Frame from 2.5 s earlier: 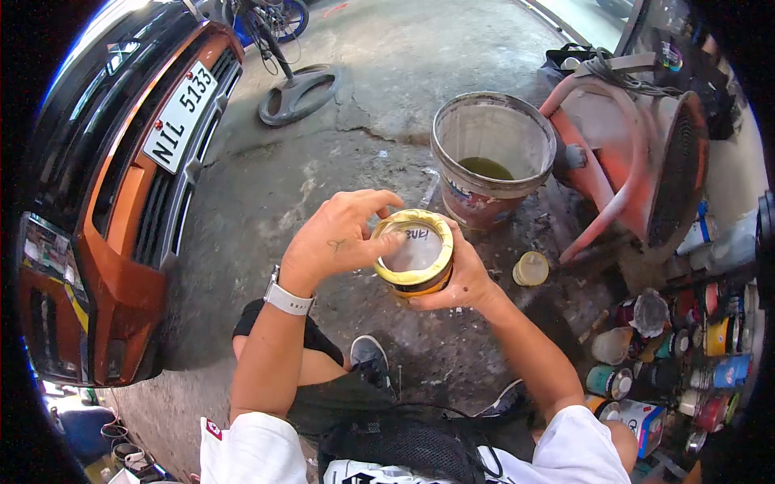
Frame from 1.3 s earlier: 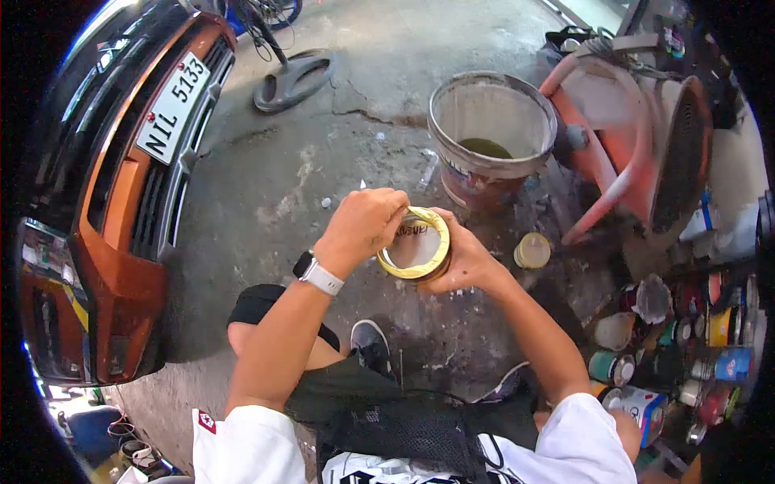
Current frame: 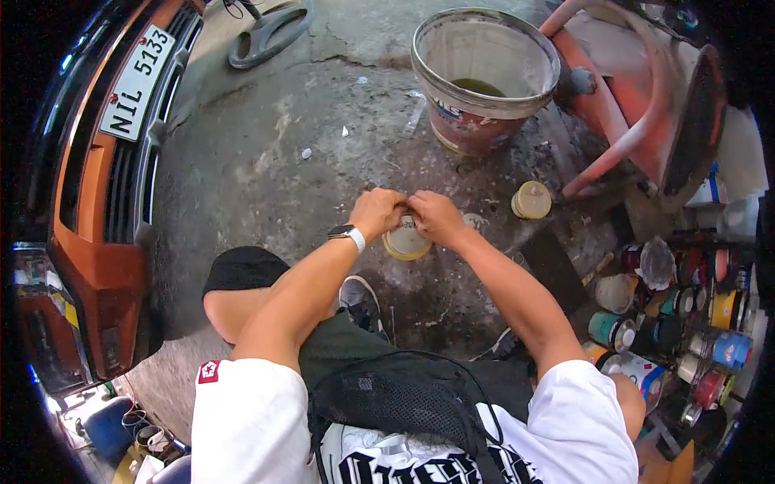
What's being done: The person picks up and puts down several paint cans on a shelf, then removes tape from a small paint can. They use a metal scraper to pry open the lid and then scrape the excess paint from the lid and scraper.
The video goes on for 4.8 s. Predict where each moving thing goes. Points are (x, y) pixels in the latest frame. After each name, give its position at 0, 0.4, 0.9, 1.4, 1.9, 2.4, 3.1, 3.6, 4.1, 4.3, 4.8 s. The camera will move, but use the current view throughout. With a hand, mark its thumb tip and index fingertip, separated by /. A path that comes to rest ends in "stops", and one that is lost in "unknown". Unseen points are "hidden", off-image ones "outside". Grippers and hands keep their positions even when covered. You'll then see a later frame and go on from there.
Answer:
small yellow paint can with metal lid: (408, 238) (404, 236) (403, 233) (405, 232) (407, 230) (409, 229) (411, 233) (408, 237) (415, 221) (421, 216) (420, 214)
strip of yellow masking tape: (408, 255) (405, 255) (407, 253) (409, 251) (420, 245) (428, 243) (439, 248) (440, 261) (474, 264) (487, 276) (509, 295)
left hand: (398, 208)/(401, 205) (397, 200)/(390, 199) (390, 191)/(388, 199) (397, 208)/(387, 205) (395, 204)/(385, 202) (392, 206)/(389, 192) (413, 229)/(433, 214) (416, 230)/(413, 210) (398, 215)/(383, 221) (403, 217)/(389, 230) (407, 212)/(388, 226)
right hand: (413, 215)/(411, 208) (413, 212)/(414, 208) (415, 208)/(416, 208) (414, 203)/(416, 203) (432, 207)/(429, 215) (455, 217)/(457, 224) (441, 233)/(435, 216) (468, 296)/(462, 293) (517, 302)/(516, 296) (531, 321)/(528, 313) (534, 320)/(540, 311)

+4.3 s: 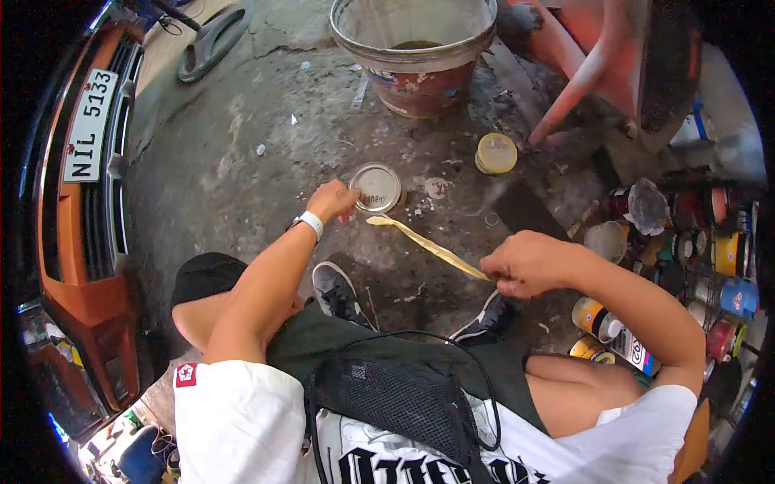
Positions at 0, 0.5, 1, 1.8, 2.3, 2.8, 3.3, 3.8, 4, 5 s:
small yellow paint can with metal lid: (378, 190) (376, 187) (374, 188) (374, 188) (374, 188) (374, 188) (385, 191) (438, 187) stops
strip of yellow masking tape: (427, 246) (428, 263) (478, 225) (477, 198) (471, 246) (491, 247) (564, 258) stops
left hand: (357, 194)/(346, 210) (359, 189)/(343, 206) (475, 172)/(477, 183) (464, 124)/(500, 143) (467, 214)/(476, 205) (471, 223)/(470, 197) (383, 214)/(399, 165) (437, 204)/(455, 160) (444, 209)/(466, 167) (442, 206)/(472, 175)
right hand: (500, 288)/(497, 278) (500, 288)/(506, 276) (487, 187)/(491, 171) (466, 212)/(474, 186) (465, 257)/(479, 207) (494, 233)/(493, 220) (528, 259)/(524, 244) (510, 289)/(507, 276) (511, 292)/(511, 283) (496, 355)/(511, 349)

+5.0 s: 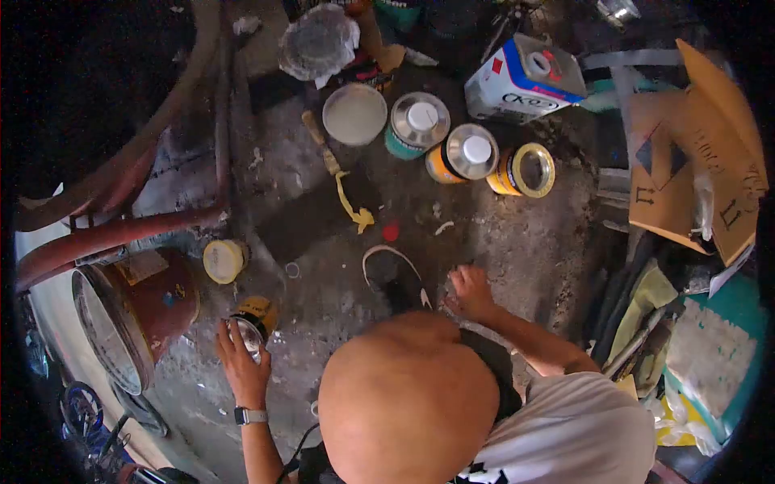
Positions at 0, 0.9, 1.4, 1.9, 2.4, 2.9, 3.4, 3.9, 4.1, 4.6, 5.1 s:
left hand: (256, 350)/(229, 320) (262, 352)/(232, 324) (261, 351)/(231, 324) (260, 351)/(231, 325) (262, 352)/(229, 323) (263, 351)/(230, 319) (260, 340)/(217, 318) (253, 337)/(218, 315) (250, 336)/(218, 316) (250, 334)/(219, 314) (258, 332)/(219, 314)
right hand: (448, 298)/(450, 276) (377, 265)/(373, 245) (363, 298)/(355, 288) (362, 297)/(354, 288) (365, 293)/(356, 288) (364, 296)/(357, 290) (366, 297)/(358, 291) (366, 298)/(358, 291) (363, 297)/(357, 290) (365, 297)/(358, 290) (348, 251)/(343, 242)

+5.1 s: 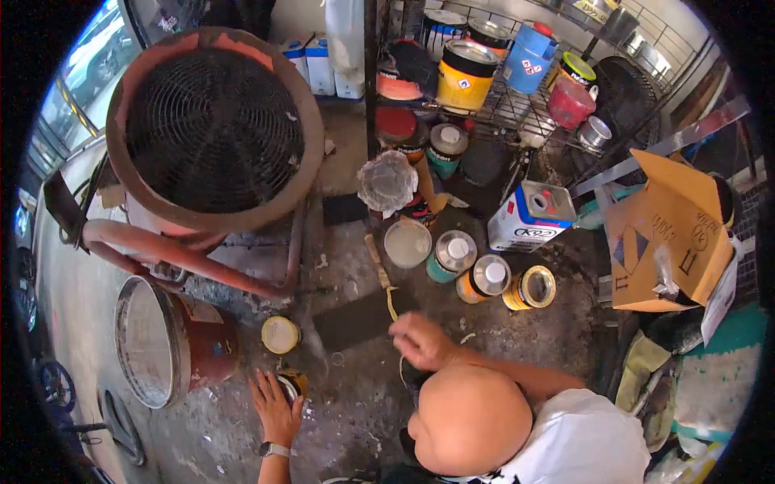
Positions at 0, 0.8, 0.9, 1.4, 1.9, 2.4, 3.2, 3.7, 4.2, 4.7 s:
long metal scraper: hidden hidden hidden hidden hidden (515, 156) (355, 341) (307, 369) (274, 399) (288, 418)
left hand: (300, 398)/(268, 374) (303, 397)/(268, 374) (303, 397)/(268, 375) (305, 398)/(269, 375) (303, 398)/(269, 375) (302, 397)/(269, 374) (271, 380)/(253, 361) (243, 391)/(245, 389) (243, 440)/(241, 434) (262, 460)/(260, 456)
right hand: (400, 338)/(398, 330) (450, 204)/(453, 187) (450, 205)/(451, 190) (457, 199)/(457, 182) (468, 176)/(464, 161) (518, 151)/(515, 145) (378, 331)/(375, 328) (302, 380)/(282, 364) (278, 416)/(254, 408) (292, 438)/(275, 430)

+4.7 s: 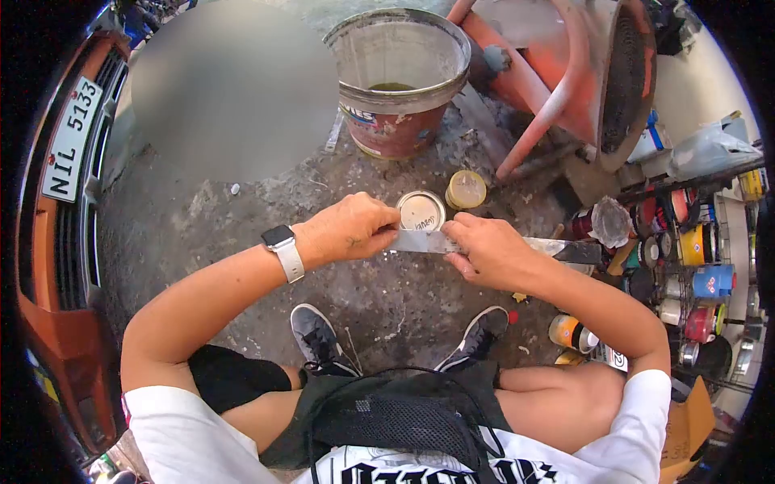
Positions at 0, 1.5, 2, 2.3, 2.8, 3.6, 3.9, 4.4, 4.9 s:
long metal scraper: (494, 246) (507, 235) (524, 239) (524, 240) (515, 243) (512, 241) (507, 238) (502, 240) (514, 247)
left hand: (391, 236)/(389, 232) (337, 201)/(332, 199) (399, 228)/(411, 187) (418, 239)/(431, 191) (424, 238)/(432, 189) stops
right hand: (453, 258)/(452, 236) (487, 240)/(495, 226) (478, 238)/(488, 226) (476, 239)/(484, 226) (474, 241)/(484, 231) (465, 236)/(478, 225) (464, 235)/(475, 226) (463, 236)/(472, 229) (456, 240)/(468, 232)

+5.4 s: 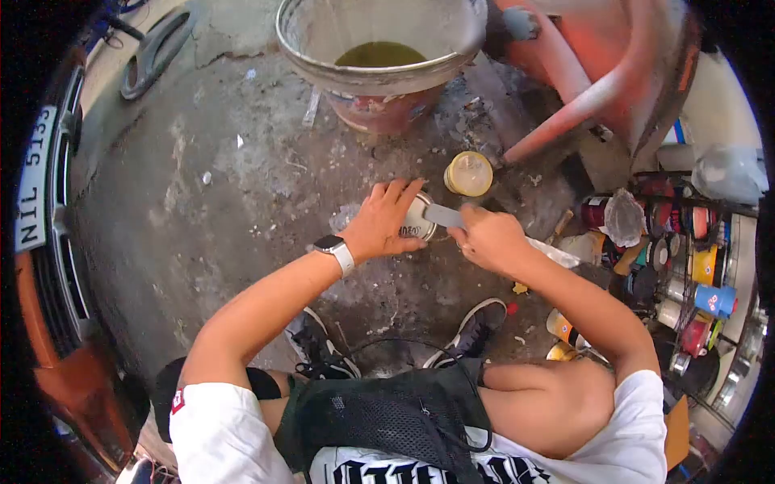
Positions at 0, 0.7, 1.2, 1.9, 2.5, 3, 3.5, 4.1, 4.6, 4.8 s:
small yellow paint can with metal lid: (415, 219) (417, 218) (418, 217) (418, 217) (415, 220) (414, 231) (412, 227) (406, 227) stops
strip of yellow masking tape: (519, 288) (519, 288) (519, 288) (519, 288) (543, 287) (575, 302) (600, 280) (604, 276) (603, 276) (575, 290)
long metal scraper: (515, 240) (526, 254) (510, 263) (495, 261) (489, 269) (514, 290) (513, 279) (513, 276) (509, 279) (501, 278)
left hand: (418, 244)/(419, 180) (420, 243)/(419, 179) (422, 243)/(421, 179) (422, 244)/(421, 179) (419, 247)/(424, 188) (411, 256)/(431, 197) (413, 252)/(413, 191) (412, 251)/(403, 191) stops
right hand: (450, 230)/(466, 221) (455, 243)/(473, 233) (453, 247)/(471, 237) (448, 246)/(463, 232) (443, 250)/(457, 239) (454, 267)/(467, 247) (443, 255)/(458, 242) (440, 256)/(454, 242) stops

